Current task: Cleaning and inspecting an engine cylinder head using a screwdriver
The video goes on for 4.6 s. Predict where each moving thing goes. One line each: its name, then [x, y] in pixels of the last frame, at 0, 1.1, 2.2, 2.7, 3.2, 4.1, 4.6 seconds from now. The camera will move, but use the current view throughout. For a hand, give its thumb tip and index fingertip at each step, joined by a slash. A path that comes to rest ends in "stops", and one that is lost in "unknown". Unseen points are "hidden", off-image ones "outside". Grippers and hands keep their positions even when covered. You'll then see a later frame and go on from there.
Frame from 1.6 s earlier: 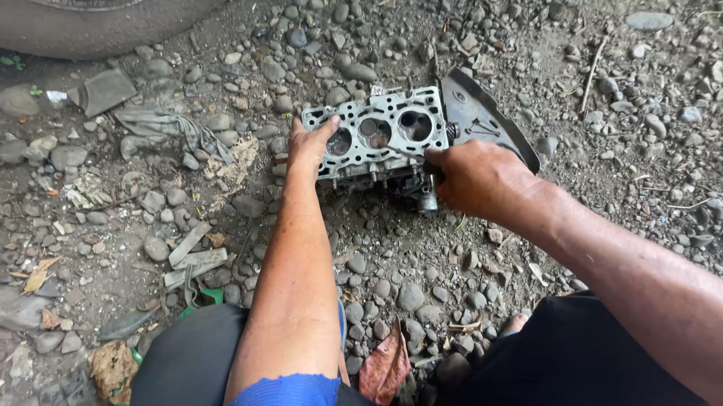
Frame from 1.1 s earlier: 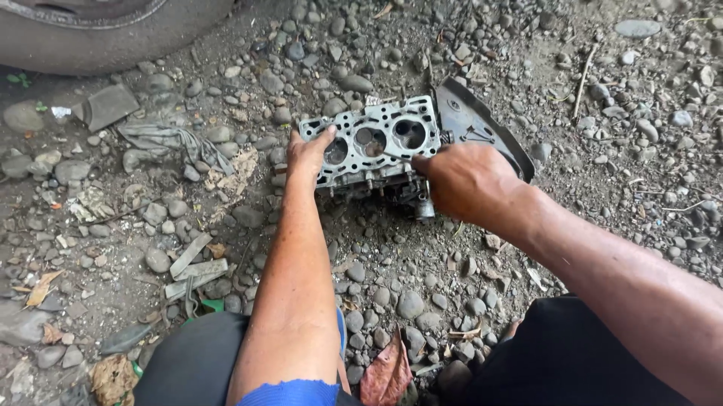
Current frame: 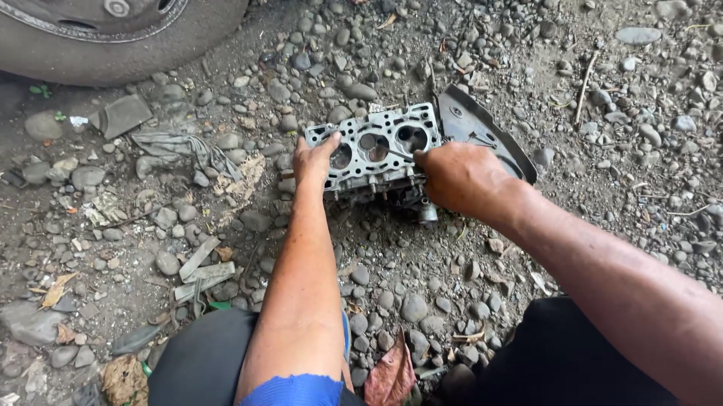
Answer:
orange-handled screwdriver: [404, 156] [393, 152] [391, 158] [390, 159] [387, 160] [393, 156] [396, 157]
left hand: [341, 138]/[303, 141] [349, 142]/[332, 126] [367, 169]/[341, 139] [367, 203]/[347, 156] [355, 200]/[348, 155] stops
right hand: [432, 179]/[436, 184] [429, 167]/[420, 167] [441, 172]/[414, 171] [429, 179]/[414, 181] [425, 183]/[413, 181] [432, 172]/[416, 167] [435, 181]/[422, 172]

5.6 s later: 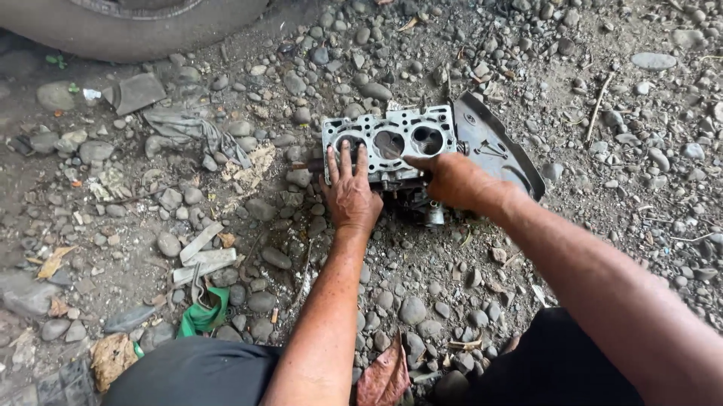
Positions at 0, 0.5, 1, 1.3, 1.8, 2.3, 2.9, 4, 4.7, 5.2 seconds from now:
left hand: [367, 195]/[362, 148] [365, 193]/[357, 149] [339, 155]/[320, 147] [344, 159]/[322, 146] [344, 159]/[321, 146] [345, 159]/[322, 146] [343, 159]/[321, 147] [368, 145]/[349, 121] [375, 137]/[364, 115] [381, 138]/[365, 113]
right hand: [433, 196]/[404, 168] [419, 195]/[395, 164] [420, 205]/[401, 170] [423, 199]/[402, 164] [428, 200]/[404, 166] [429, 192]/[402, 163] [417, 203]/[394, 164] [393, 205]/[388, 162] [401, 205]/[395, 165] [405, 207]/[397, 163]

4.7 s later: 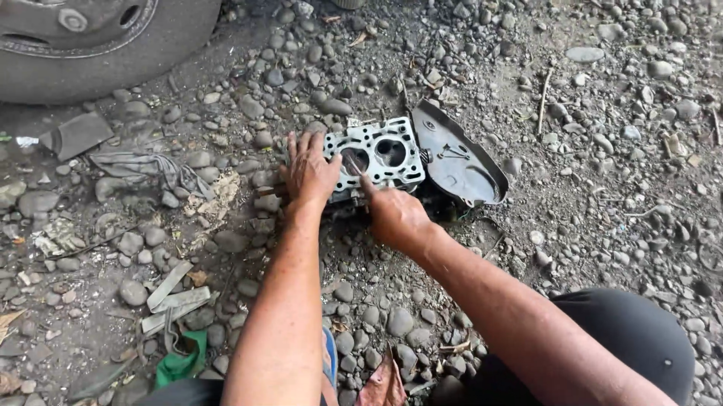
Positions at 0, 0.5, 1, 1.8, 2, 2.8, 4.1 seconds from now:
right hand: [374, 220]/[362, 181] [378, 222]/[364, 179] [377, 228]/[367, 187] [378, 221]/[365, 175] [380, 228]/[369, 183] [364, 238]/[367, 186] [371, 233]/[363, 182]

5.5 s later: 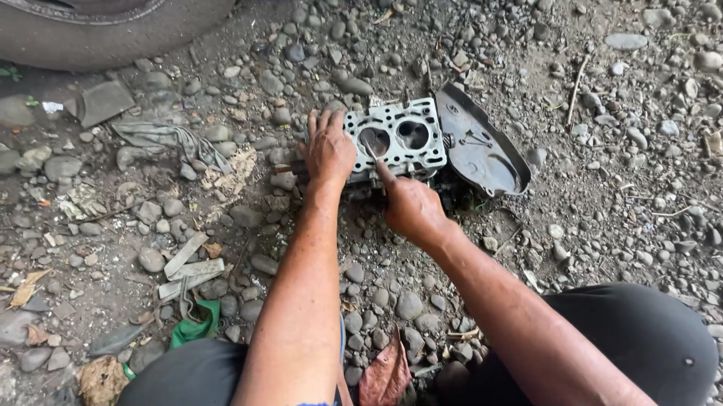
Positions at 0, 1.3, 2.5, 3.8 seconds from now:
orange-handled screwdriver: [372, 153] [380, 145] [380, 148] [386, 146]
right hand: [395, 207]/[380, 167] [389, 203]/[371, 155] [415, 171]/[387, 153] [414, 157]/[413, 159]

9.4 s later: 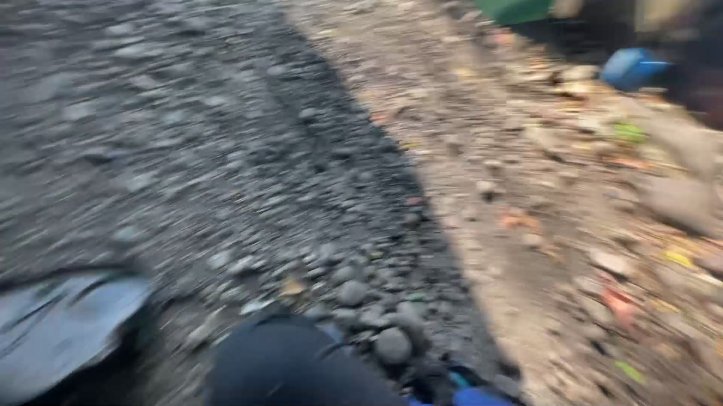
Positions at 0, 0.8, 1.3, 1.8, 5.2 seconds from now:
left hand: outside/[32, 315] outside outside outside unknown
right hand: outside/[28, 401] outside outside outside outside

